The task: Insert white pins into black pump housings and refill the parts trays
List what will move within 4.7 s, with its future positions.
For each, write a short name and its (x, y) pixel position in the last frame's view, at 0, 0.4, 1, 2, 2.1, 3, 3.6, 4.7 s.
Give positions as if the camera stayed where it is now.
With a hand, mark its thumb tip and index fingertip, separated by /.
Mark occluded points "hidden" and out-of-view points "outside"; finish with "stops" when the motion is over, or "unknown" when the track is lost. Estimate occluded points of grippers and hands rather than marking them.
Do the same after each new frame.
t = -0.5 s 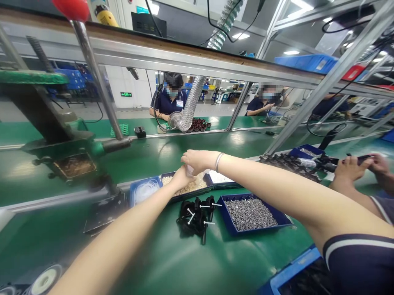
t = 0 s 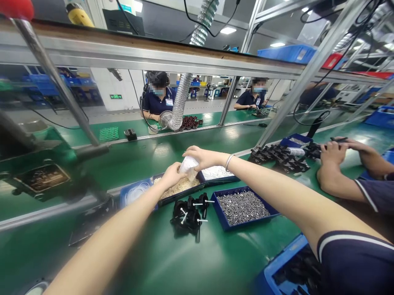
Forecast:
clear plastic bag of white pins: (189, 167) (189, 169) (194, 167) (191, 164) (189, 166) (179, 171) (181, 169) (191, 160)
left hand: (171, 177)/(169, 170) (167, 179)/(168, 169) (171, 190)/(177, 185) (174, 189)/(179, 184) (167, 191)/(172, 185) (160, 192)/(162, 184) (159, 193)/(161, 184) (169, 177)/(166, 168)
right hand: (180, 172)/(167, 158) (179, 170)/(169, 158) (188, 163)/(180, 154) (184, 163)/(176, 153) (181, 164)/(174, 154) (172, 170)/(167, 163) (176, 171)/(170, 163) (185, 157)/(180, 153)

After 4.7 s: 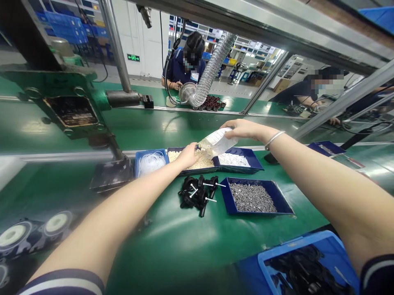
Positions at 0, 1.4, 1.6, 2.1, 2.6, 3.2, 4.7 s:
clear plastic bag of white pins: (215, 143) (213, 150) (213, 150) (217, 151) (218, 150) (217, 153) (212, 158)
left hand: (185, 156)/(183, 146) (187, 148)/(185, 150) (186, 147)/(185, 149) (188, 140)/(187, 140) (184, 140)/(186, 142) (183, 140)/(185, 142) (190, 146)/(190, 149)
right hand: (210, 138)/(204, 133) (208, 151)/(201, 140) (207, 151)/(200, 137) (207, 138)/(205, 138) (212, 142)/(213, 136) (206, 153)/(211, 140) (201, 172)/(197, 167)

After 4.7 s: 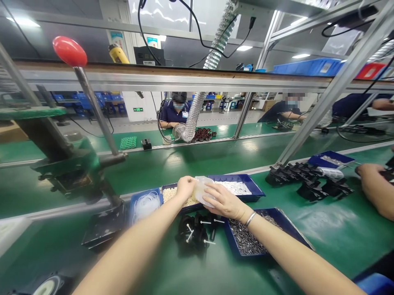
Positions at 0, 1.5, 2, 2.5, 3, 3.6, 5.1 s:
clear plastic bag of white pins: (201, 190) (204, 190) (201, 193) (201, 192) (205, 186) (202, 176) (214, 183)
left hand: (181, 180)/(181, 183) (179, 172)/(182, 178) (185, 176)/(185, 180) (186, 177)/(186, 179) (177, 170)/(181, 178) unknown
right hand: (193, 207)/(185, 202) (197, 206)/(191, 189) (194, 208)/(186, 197) (194, 207)/(185, 197) (199, 198)/(198, 180) (194, 177)/(190, 168) (209, 172)/(205, 174)

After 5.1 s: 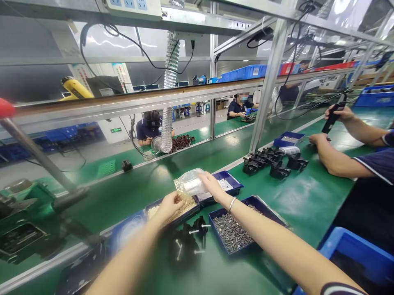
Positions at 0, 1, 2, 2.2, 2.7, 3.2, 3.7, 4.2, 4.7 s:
left hand: (168, 204)/(163, 204) (166, 187)/(168, 185) (170, 187)/(169, 194) (170, 189)/(169, 195) (168, 194)/(163, 200) (160, 191)/(156, 200) (166, 195)/(165, 198) (168, 182)/(166, 183) (165, 185)/(162, 184)

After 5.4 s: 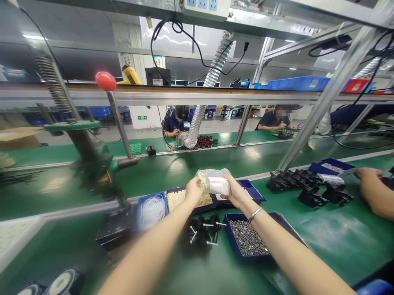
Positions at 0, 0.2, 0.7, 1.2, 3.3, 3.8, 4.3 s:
clear plastic bag of white pins: (213, 182) (214, 183) (211, 187) (211, 190) (203, 185) stops

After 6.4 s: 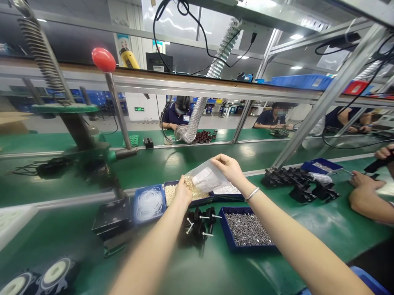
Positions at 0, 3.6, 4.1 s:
clear plastic bag of white pins: (205, 179) outside (169, 258)
right hand: (197, 161)/(197, 164) outside (189, 277)/outside

